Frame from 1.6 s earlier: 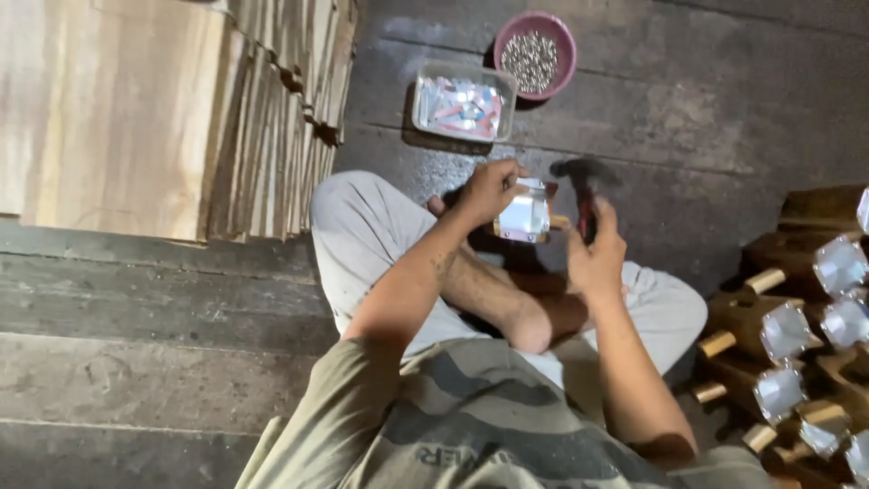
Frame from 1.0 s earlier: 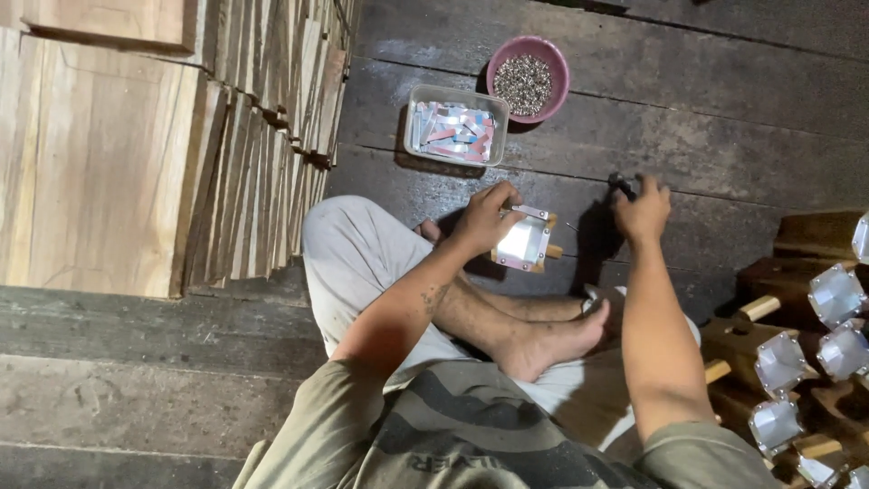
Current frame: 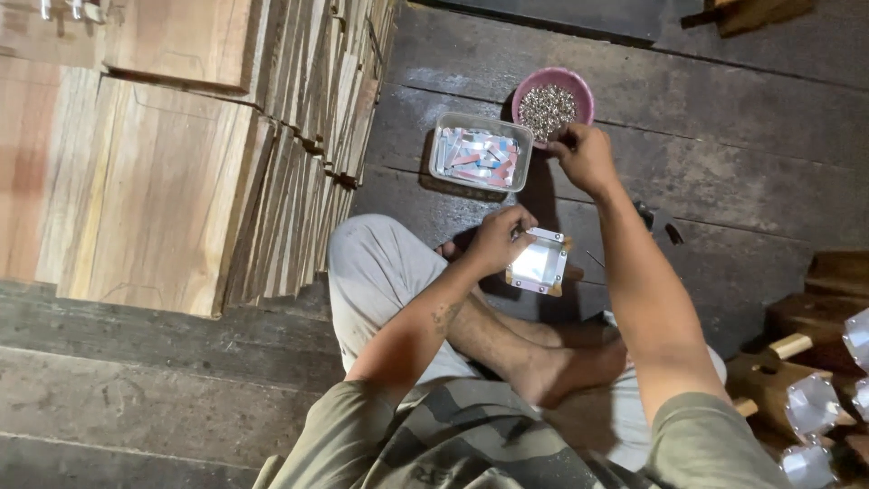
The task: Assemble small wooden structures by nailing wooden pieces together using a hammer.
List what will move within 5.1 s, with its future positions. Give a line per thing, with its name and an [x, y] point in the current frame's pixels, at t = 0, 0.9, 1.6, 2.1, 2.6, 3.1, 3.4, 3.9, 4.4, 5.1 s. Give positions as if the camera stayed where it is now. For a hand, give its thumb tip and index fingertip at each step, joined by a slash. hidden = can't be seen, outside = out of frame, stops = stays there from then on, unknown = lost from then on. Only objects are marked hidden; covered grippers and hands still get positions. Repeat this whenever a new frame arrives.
claw hammer with red and black handle: [649, 223] [649, 223] [649, 223] [649, 226] [567, 257] [581, 257] [571, 256] [615, 262] [627, 259] hidden
small wooden box with peg and metal end: [539, 262] [537, 269] [538, 265] [538, 264] [535, 266] [537, 265] [536, 263] [536, 266] [545, 287] [651, 372]
small silver tack: [550, 145] [534, 228] [534, 232] [530, 228] hidden hidden hidden hidden hidden hidden
left hand: [534, 235]/[525, 229] [529, 236]/[519, 227] [532, 237]/[520, 230] [529, 235]/[517, 228] [528, 235]/[516, 229] [530, 231]/[515, 232] [527, 236]/[516, 231] [529, 241]/[520, 209] [517, 262]/[541, 244] [584, 398]/[662, 401]
right hand: [547, 149]/[550, 145] [534, 228]/[536, 227] [566, 213]/[569, 206] [639, 230]/[649, 225] [552, 287]/[576, 251] [563, 289]/[589, 260] [554, 290]/[579, 260] [599, 283]/[636, 259] [616, 266]/[652, 251] [592, 335]/[615, 326]

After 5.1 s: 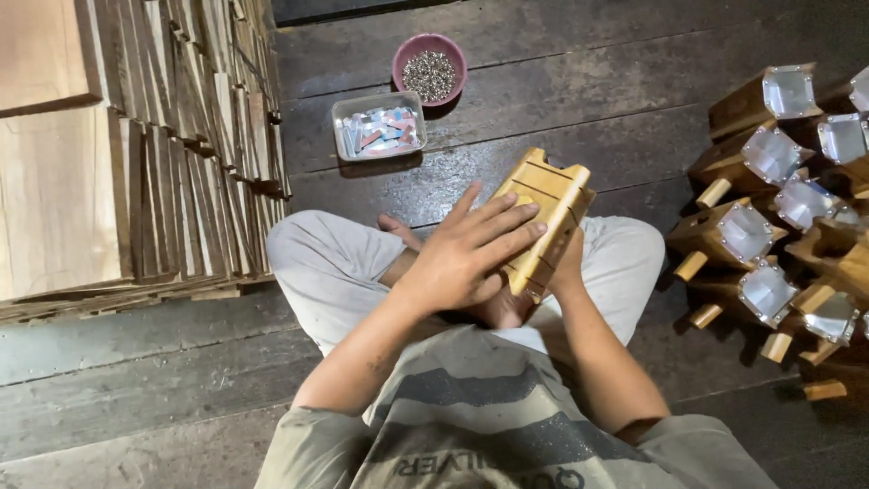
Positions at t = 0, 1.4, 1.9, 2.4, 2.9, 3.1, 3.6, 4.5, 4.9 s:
small wooden box with peg and metal end: [540, 221] outside outside outside [861, 390] outside stops
left hand: [499, 267]/[541, 229] [517, 275]/[526, 262] [484, 259]/[488, 249] [508, 259]/[512, 246] [492, 259]/[496, 247] [462, 223]/[467, 211] [409, 166]/[408, 147] [420, 158]/[422, 148] [419, 152]/[418, 143]
right hand: [517, 234]/[534, 219] [825, 340]/outside outside unknown

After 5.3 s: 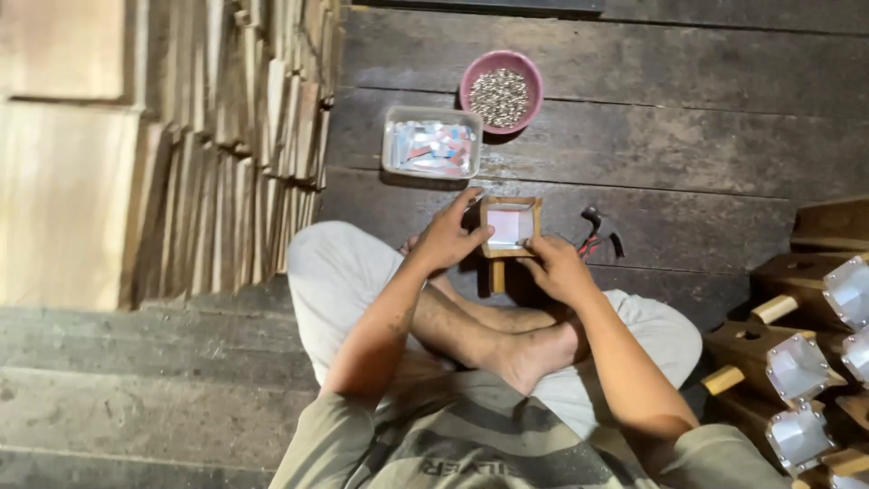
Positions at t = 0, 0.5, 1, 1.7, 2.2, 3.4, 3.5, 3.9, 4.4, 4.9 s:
small wooden box with peg and metal end: [509, 227] [477, 240] [471, 242] [487, 272] [495, 272] [509, 264] [510, 264] [508, 264] [505, 267] [501, 267]
small shiny metal strip: hidden hidden [448, 147] [519, 254] [514, 232] stops
long steel nail: hidden hidden hidden hidden hidden [565, 246] [565, 246] [562, 244] [560, 242] [554, 224]
left hand: [491, 230]/[476, 186] [476, 234]/[472, 201] [477, 234]/[474, 203] [491, 256]/[496, 226] [490, 254]/[500, 221] [515, 234]/[523, 221] [515, 233]/[523, 220] [512, 234]/[522, 219] [512, 236]/[524, 212] [514, 236]/[525, 213]
right hand: [519, 258]/[524, 250] [444, 161]/[437, 134] [449, 146]/[449, 139] [522, 249]/[528, 245] [536, 238]/[534, 232] [597, 236]/[603, 228] [611, 247]/[618, 241] [568, 243]/[569, 233] [551, 252]/[565, 231] [553, 227]/[567, 216]

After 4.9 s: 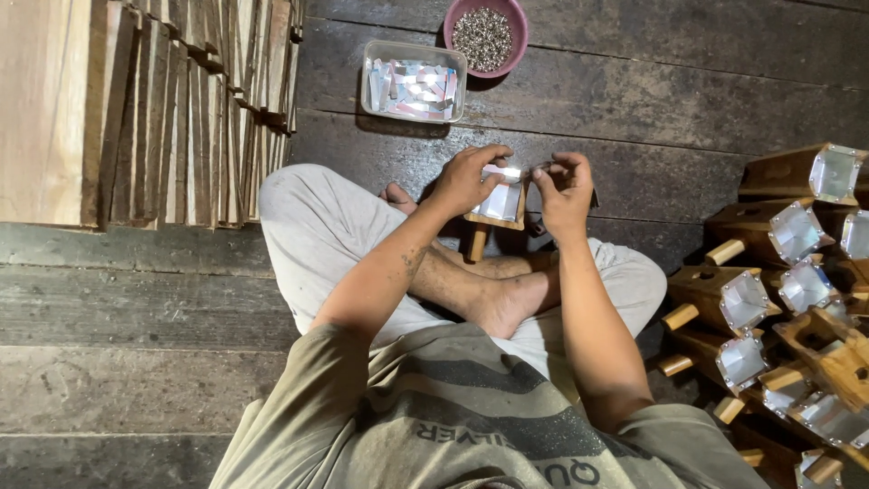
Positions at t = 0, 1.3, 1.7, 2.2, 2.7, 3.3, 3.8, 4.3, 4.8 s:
claw hammer with red and black handle: [559, 197] [559, 197] [559, 197] [559, 197] [591, 170] [570, 185] [529, 143] [523, 143] [513, 133]
long steel nail: [538, 167] [523, 171] [520, 161] [517, 168] [516, 161] [505, 161] [496, 161] [492, 158] [489, 155]
left hand: [499, 179]/[511, 154] [504, 178]/[514, 154] [511, 174]/[527, 150] [512, 179]/[515, 162] [512, 175]/[508, 165] [510, 176]/[505, 170] [499, 177]/[494, 158] [497, 179]/[495, 159] [489, 178]/[486, 153]
right hand: [538, 169]/[552, 157] [526, 169]/[531, 180] [525, 166]/[529, 179] [563, 169]/[585, 166] [567, 183]/[579, 174] [554, 210]/[579, 178] [518, 174]/[529, 152] [519, 177]/[529, 162] [510, 164]/[531, 154]

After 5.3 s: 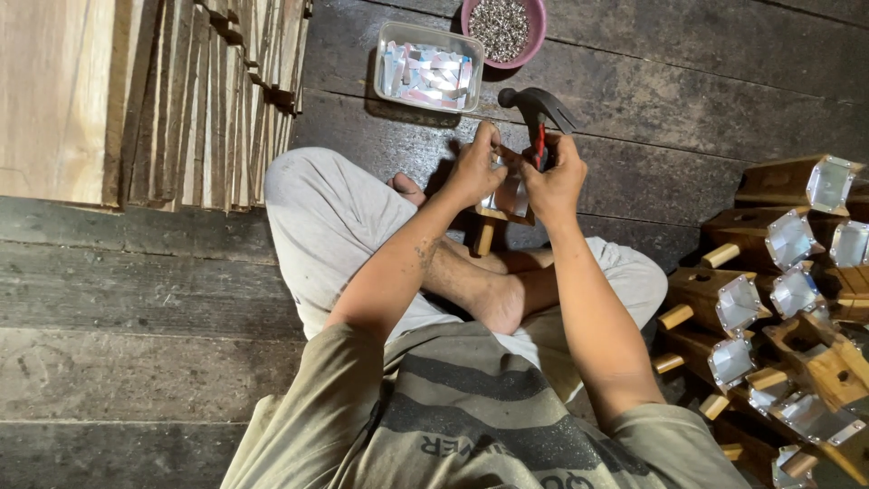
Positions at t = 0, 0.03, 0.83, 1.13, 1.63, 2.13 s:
claw hammer with red and black handle: [538, 128] [538, 128] [525, 126] [526, 130] [615, 160] [599, 161]
left hand: [502, 170]/[497, 145] [501, 170]/[497, 144] [505, 169]/[506, 157] [503, 167]/[505, 162] [515, 165]/[512, 161] [507, 171]/[513, 162]
right hand: [525, 158]/[541, 143] [525, 159]/[540, 144] [521, 165]/[528, 142] [517, 164]/[527, 144] [585, 188]/[637, 148] [560, 199]/[607, 159]

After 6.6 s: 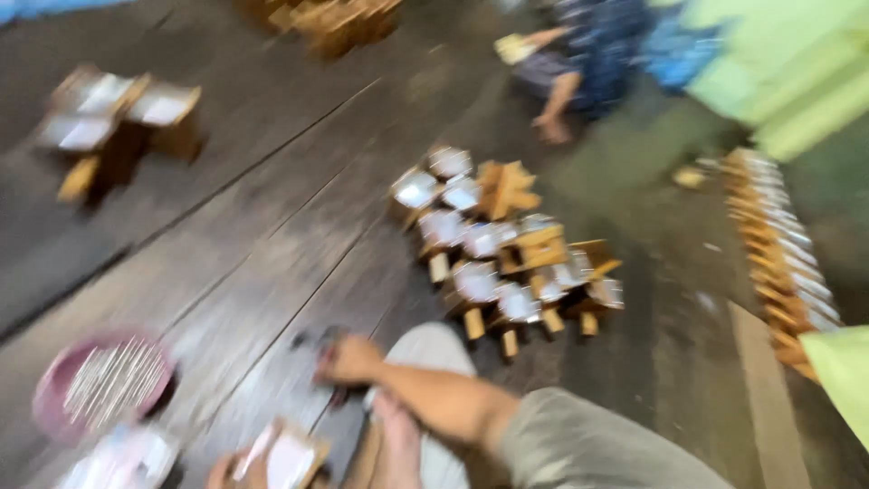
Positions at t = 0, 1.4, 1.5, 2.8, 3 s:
claw hammer with red and black handle: [330, 360] [250, 442] stops
small silver tack: hidden hidden [116, 370] [266, 414] [268, 412]
right hand: [319, 379]/[328, 364] [115, 368]/[112, 362] [114, 370]/[108, 361] [263, 414]/[263, 410] [264, 410]/[263, 404]

